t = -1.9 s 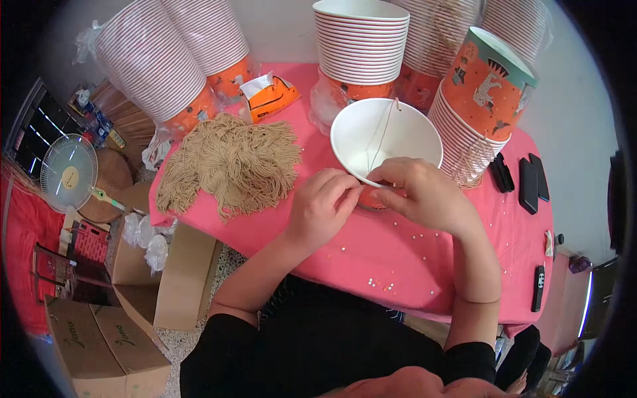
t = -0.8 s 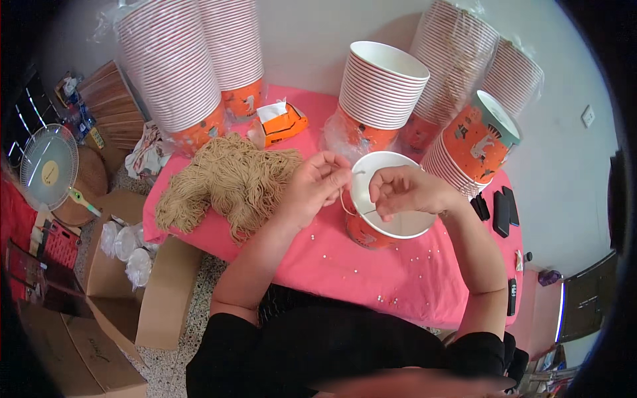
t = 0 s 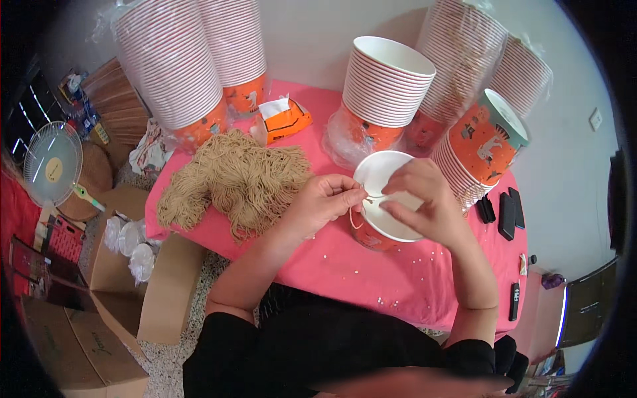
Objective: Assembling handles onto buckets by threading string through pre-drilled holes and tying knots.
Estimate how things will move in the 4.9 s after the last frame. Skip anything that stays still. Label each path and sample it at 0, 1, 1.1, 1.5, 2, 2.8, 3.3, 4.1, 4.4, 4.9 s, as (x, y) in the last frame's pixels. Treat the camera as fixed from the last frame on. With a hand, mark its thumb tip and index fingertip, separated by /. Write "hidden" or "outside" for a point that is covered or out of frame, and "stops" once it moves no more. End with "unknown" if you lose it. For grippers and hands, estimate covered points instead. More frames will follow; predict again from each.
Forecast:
left hand: (358, 193)/(363, 197) (362, 207)/(367, 210) (363, 207)/(368, 208) (353, 201)/(357, 199) (361, 201)/(366, 203) (363, 209)/(362, 203) (350, 200)/(350, 198) (351, 204)/(357, 200) (358, 203)/(363, 198) (357, 201)/(358, 195)
right hand: (390, 203)/(393, 191) (377, 212)/(384, 202) (374, 209)/(382, 200) (399, 186)/(407, 181) (371, 208)/(377, 201) (367, 200)/(370, 207) (360, 215)/(368, 206) (371, 207)/(373, 202) (374, 206)/(376, 202) (383, 208)/(384, 203)

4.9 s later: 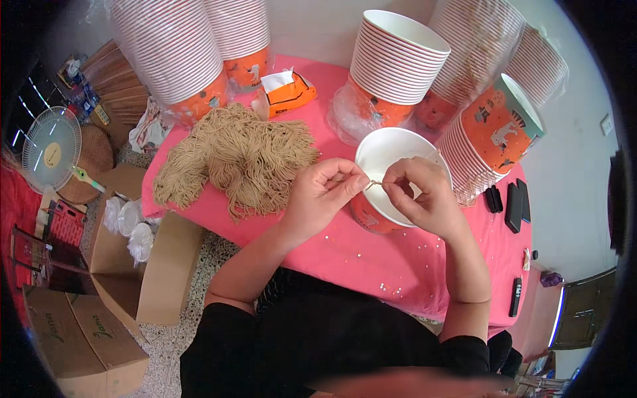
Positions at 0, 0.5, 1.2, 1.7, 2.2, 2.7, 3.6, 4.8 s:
orange and green paper bucket: (398, 181) (398, 181) (398, 181) (402, 187) (396, 195) (387, 210) (404, 138) (512, 115)
tan string: (375, 183) (375, 182) (390, 173) (404, 143) (420, 120) (402, 136) hidden hidden
left hand: (363, 180)/(365, 174) (359, 177)/(361, 179) (379, 179)/(379, 168) (358, 174)/(355, 170) (337, 174)/(343, 167) (339, 188)/(349, 166) (358, 145)/(383, 147) (360, 172)/(371, 174)
right hand: (390, 189)/(392, 184) (393, 186)/(396, 184) (399, 171)/(401, 167) (432, 138)/(434, 133) (442, 116)/(442, 110) (420, 131)/(418, 129) (469, 149)/(459, 139) (545, 106)/(548, 110)

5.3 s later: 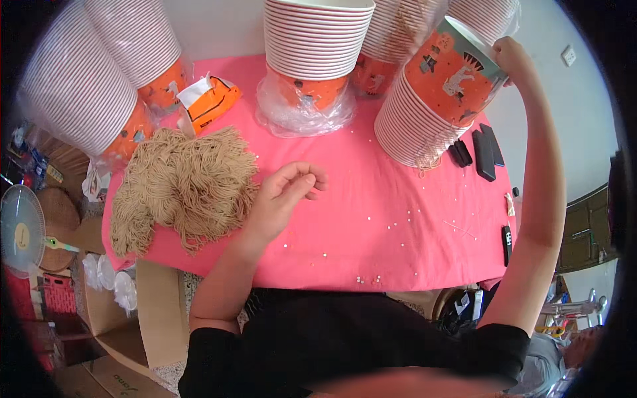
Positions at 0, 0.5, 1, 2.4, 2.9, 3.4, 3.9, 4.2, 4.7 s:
orange and green paper bucket: (320, 5) (320, 5) (313, 0) (340, 154) (338, 151) (340, 151) (343, 153) (343, 153) (337, 153)
tan string: hidden hidden hidden hidden hidden (234, 233) (279, 242) (264, 224) (262, 221)
left hand: (310, 177)/(322, 175) (309, 177)/(320, 175) (321, 179)/(329, 176) (222, 210)/(221, 204) (216, 219)/(216, 215) (248, 222)/(252, 213) (300, 237)/(308, 228) (280, 219)/(287, 207) (278, 207)/(280, 202)
right hand: (496, 51)/(498, 55) outside (347, 11)/(351, 9) (396, 172)/(397, 155) (391, 176)/(394, 162) (386, 185)/(390, 169) (393, 195)/(392, 174) (359, 197)/(350, 176) (388, 169)/(372, 164)

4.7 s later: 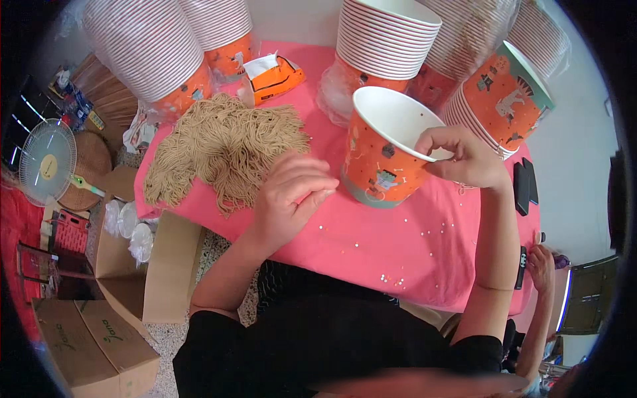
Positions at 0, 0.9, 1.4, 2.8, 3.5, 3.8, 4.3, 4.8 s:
orange and green paper bucket: (391, 147) (410, 167) (406, 156) (412, 144) (418, 141) stops
tan string: (307, 194) (370, 163) (372, 162) (358, 183) (365, 189) (387, 179) stops
left hand: (325, 185)/(329, 179) (391, 169)/(389, 141) (390, 164)/(393, 135) (364, 189)/(364, 151) (362, 193)/(360, 187) (382, 185)/(381, 181) (379, 184)/(375, 182) (386, 183)/(380, 181)
right hand: (435, 172)/(421, 163) (430, 172)/(415, 148) (410, 161)/(405, 145) (377, 188)/(375, 178) (385, 197)/(385, 170) (427, 198)/(423, 168) (406, 189)/(402, 172) (408, 170)/(401, 163)

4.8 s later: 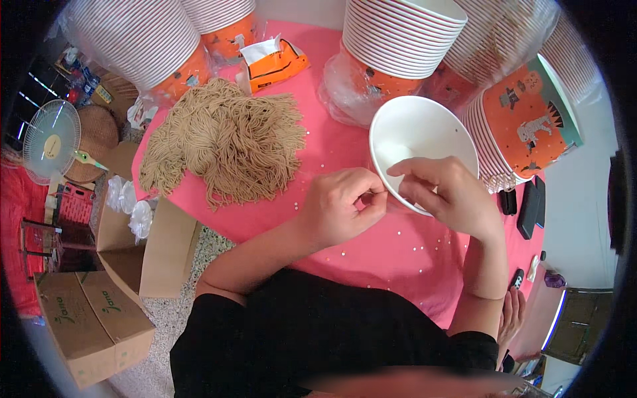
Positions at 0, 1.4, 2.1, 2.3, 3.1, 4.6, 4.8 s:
orange and green paper bucket: (421, 157) (421, 152) (426, 180) (424, 183) (388, 172) (391, 170) (392, 179)
tan string: (382, 193) (395, 157) (442, 202) (470, 202) (371, 222) (369, 218) (365, 220)
left hand: (380, 196)/(374, 194) (349, 182)/(352, 168) (342, 191)/(342, 178) (289, 185)/(292, 177) (285, 198)/(300, 181) (339, 169)/(349, 160) (351, 176)/(359, 166)
right hand: (406, 188)/(400, 178) (428, 152)/(438, 150) (590, 130)/(578, 124) (603, 154)/(594, 155) (428, 143)/(430, 127) (416, 230)/(416, 223) (412, 227)/(407, 223)

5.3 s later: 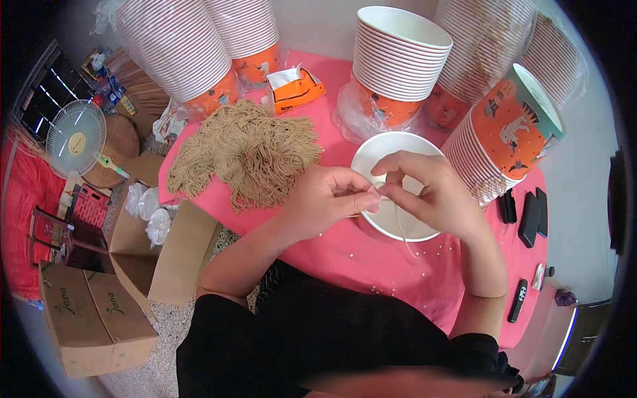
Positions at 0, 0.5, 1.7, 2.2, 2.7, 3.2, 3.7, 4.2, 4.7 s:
tan string: (391, 202) (372, 193) (373, 184) (381, 205) (374, 210) (370, 209) (371, 213) (373, 208) (375, 205)
left hand: (372, 198)/(373, 193) (362, 188)/(367, 191) (357, 193)/(360, 192) (366, 191)/(370, 193) (365, 200)/(365, 194) (360, 192)/(358, 185) (355, 197)/(358, 196) (358, 195)/(361, 190) (362, 193)/(364, 186)
right hand: (390, 187)/(385, 177) (387, 205)/(391, 192) (401, 181)/(409, 172) (385, 200)/(391, 190) (372, 197)/(378, 190) (375, 198)/(380, 191) (373, 203)/(373, 196) (381, 196)/(386, 189) (385, 197)/(389, 193)

